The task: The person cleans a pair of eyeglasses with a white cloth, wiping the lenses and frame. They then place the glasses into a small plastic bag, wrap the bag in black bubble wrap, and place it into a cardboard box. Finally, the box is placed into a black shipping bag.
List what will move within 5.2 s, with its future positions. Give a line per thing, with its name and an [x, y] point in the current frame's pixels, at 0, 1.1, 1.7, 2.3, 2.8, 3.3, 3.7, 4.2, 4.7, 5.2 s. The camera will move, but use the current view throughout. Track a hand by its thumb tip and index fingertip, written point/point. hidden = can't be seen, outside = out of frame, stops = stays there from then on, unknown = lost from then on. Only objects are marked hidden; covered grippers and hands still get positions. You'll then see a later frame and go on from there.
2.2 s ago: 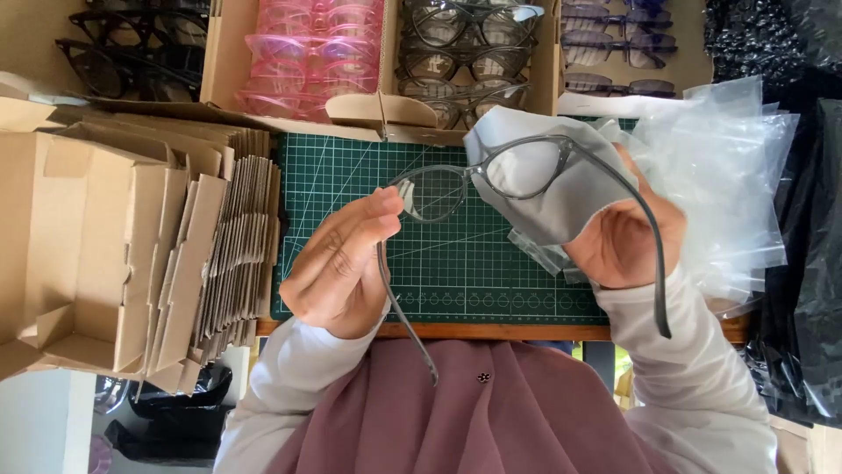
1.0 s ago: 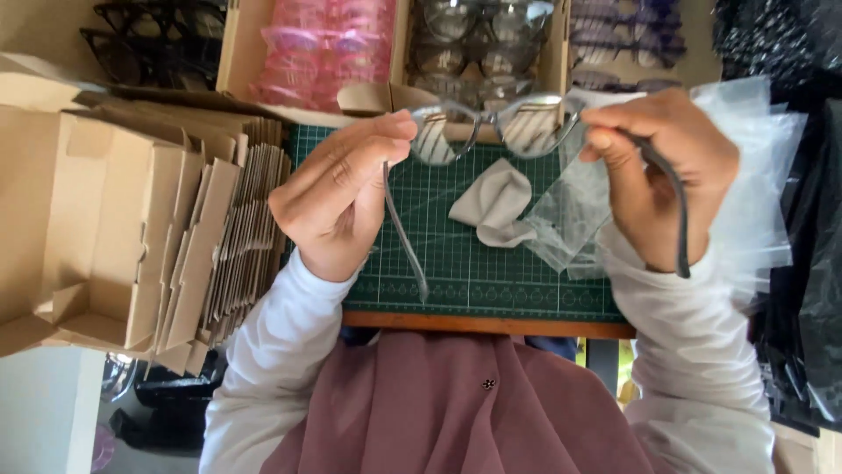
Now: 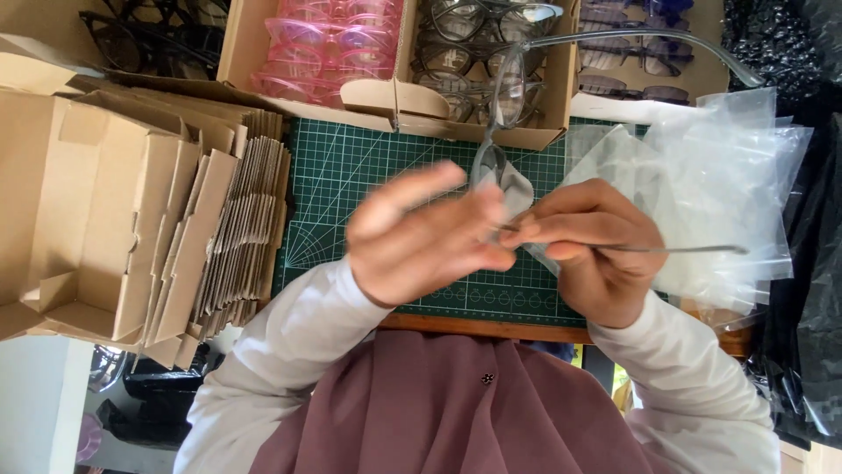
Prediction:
gray translucent eyeglasses: [492, 134] [521, 197] [503, 131] [494, 100] [504, 88] [487, 174] [488, 140] [481, 161] [480, 149] [496, 133]
small clear plastic bag: [589, 178] [589, 178] [589, 178] [589, 178] [589, 178] [589, 178] [589, 178] [610, 221] stops
left hand: [506, 238]/[490, 201] [395, 154]/[418, 100] [402, 160]/[361, 147] [488, 230]/[497, 214] [482, 210]/[481, 198] [413, 163]/[396, 107] [412, 149]/[420, 142] [414, 153]/[419, 149] [403, 152]/[408, 148] [418, 162]/[407, 147]
right hand: [561, 245]/[534, 231] [664, 125]/[637, 147] [654, 150]/[639, 138] [554, 247]/[594, 198] [552, 232]/[545, 214] [623, 216]/[610, 216] [585, 167]/[606, 151] [608, 203]/[593, 198] [548, 193]/[579, 160] [606, 173]/[605, 157]

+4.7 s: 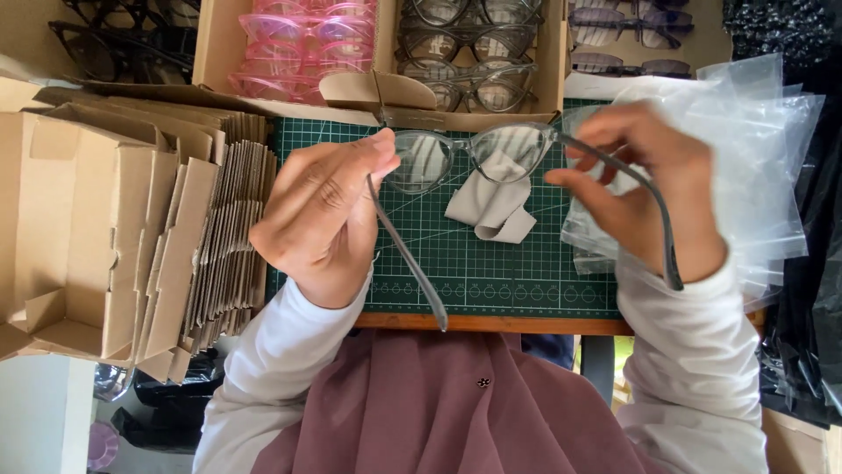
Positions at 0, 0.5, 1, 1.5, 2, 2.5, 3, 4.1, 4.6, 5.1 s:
gray translucent eyeglasses: [462, 144] [479, 125] [500, 113] [500, 181] [526, 237] [492, 99] [459, 102] [530, 143] stops
white cleaning cloth: [492, 200] [492, 200] [492, 200] [492, 200] [492, 200] [492, 200] [492, 200] [580, 126] [593, 127] [600, 120]
left hand: [381, 153]/[385, 147] [399, 162]/[381, 147] [383, 176]/[342, 172] [360, 159]/[354, 162] [376, 184]/[378, 176] [380, 172]/[393, 152] [391, 157]/[374, 147] [440, 200]/[438, 189] [463, 239]/[471, 207] [456, 240]/[461, 210]
right hand: [541, 183]/[572, 147] [600, 160]/[598, 143] [589, 167]/[653, 134] [587, 163]/[604, 155] [588, 232]/[642, 188] [604, 158]/[606, 165] [539, 151]/[554, 179] [612, 165]/[630, 173] [575, 138]/[703, 42] [599, 139]/[721, 33]

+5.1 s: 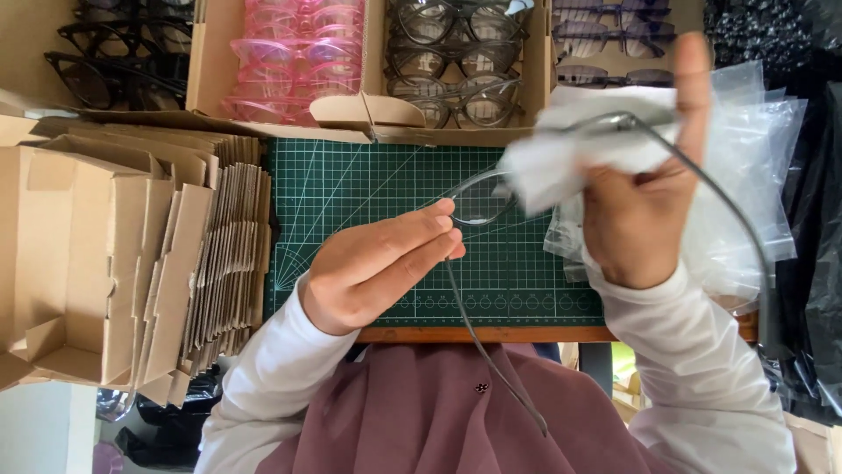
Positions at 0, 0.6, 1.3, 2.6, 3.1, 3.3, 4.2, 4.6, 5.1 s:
white cleaning cloth: [579, 142] [571, 167] [562, 167] [558, 167] [554, 171] [560, 168] [588, 155] [571, 165] [579, 164]
left hand: [444, 261]/[448, 232] [450, 263]/[459, 241] [440, 263]/[455, 241] [440, 248]/[435, 228] [435, 248]/[436, 227] [438, 246]/[437, 224] [444, 226]/[452, 220] [448, 230]/[456, 223] [450, 237]/[456, 227]
right hand: [581, 158]/[695, 53] [554, 183]/[611, 71] [554, 182]/[625, 66] [551, 164]/[639, 82] [540, 171]/[626, 81] [550, 170]/[638, 80] [578, 149]/[664, 58] [557, 164]/[649, 57] [566, 164]/[665, 48]

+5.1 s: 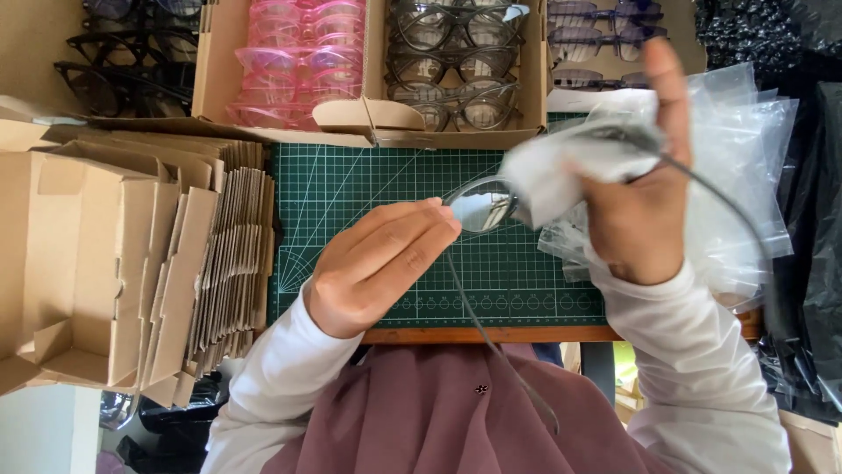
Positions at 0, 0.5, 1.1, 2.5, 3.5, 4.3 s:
white cleaning cloth: [572, 163] [572, 160] [575, 161] [550, 171] [555, 185] [555, 181]
right hand: [560, 164]/[653, 50] [556, 164]/[649, 47] [566, 160]/[647, 56] [558, 156]/[576, 87] [538, 180]/[537, 121] [538, 176]/[561, 130]

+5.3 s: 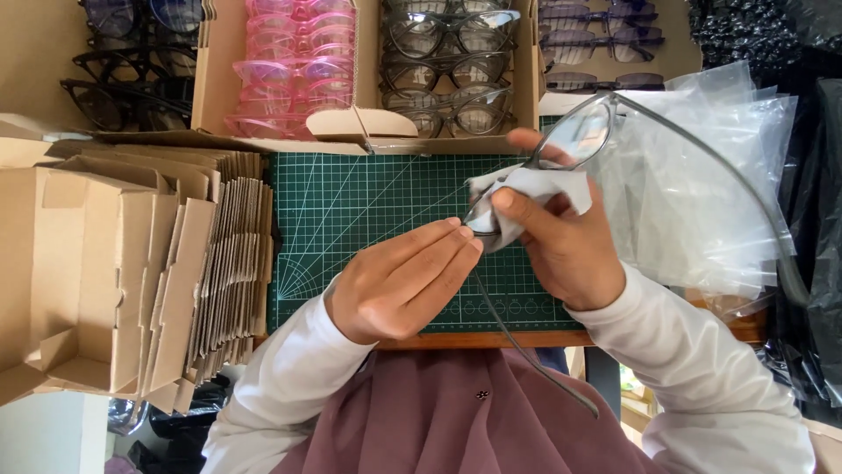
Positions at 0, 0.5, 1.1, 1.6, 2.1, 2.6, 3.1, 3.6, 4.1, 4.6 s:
white cleaning cloth: [524, 198] [516, 200] [492, 203] [490, 205] [499, 204] [496, 204] [491, 206] [498, 200] [494, 202] [488, 217]
right hand: [493, 203]/[504, 143] [488, 210]/[500, 186] [503, 205]/[518, 178] [486, 212]/[520, 155] [489, 207]/[537, 146] [505, 195]/[554, 124] [479, 215]/[533, 113] [490, 204]/[549, 101] [486, 207]/[538, 99] [476, 225]/[534, 109]

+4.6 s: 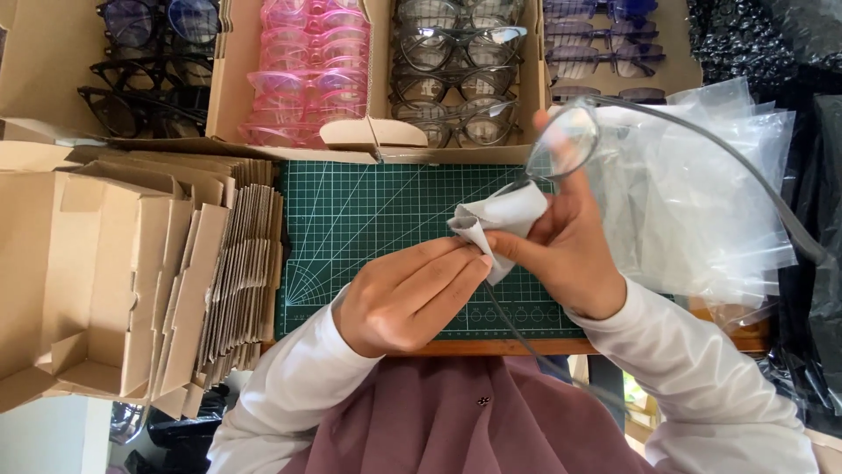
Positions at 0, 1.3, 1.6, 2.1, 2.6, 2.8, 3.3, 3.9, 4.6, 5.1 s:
gray translucent eyeglasses: [529, 180] [530, 185] [538, 191] [529, 182] [533, 183] [527, 176] [537, 178] [537, 171] [452, 144] [475, 168]
white cleaning cloth: [497, 224] [516, 214] [513, 226] [497, 220] [499, 223] [493, 218] [504, 221] [510, 207] [554, 190] [508, 275]
left hand: [483, 266]/[483, 259] [489, 275]/[489, 272] [484, 277]/[483, 275] [480, 265]/[483, 267] [479, 266]/[490, 269] [478, 257]/[490, 262] [487, 262]/[501, 262] [488, 261]/[499, 264] [447, 237]/[459, 238] [474, 252]/[486, 261]
right hand: [486, 232]/[543, 120] [532, 211]/[642, 144] [525, 211]/[572, 236] [515, 206]/[539, 204] [520, 210]/[531, 201] [512, 208]/[517, 197] [493, 224]/[493, 223] [513, 204]/[499, 217] [571, 181]/[569, 169] [506, 275]/[498, 248]

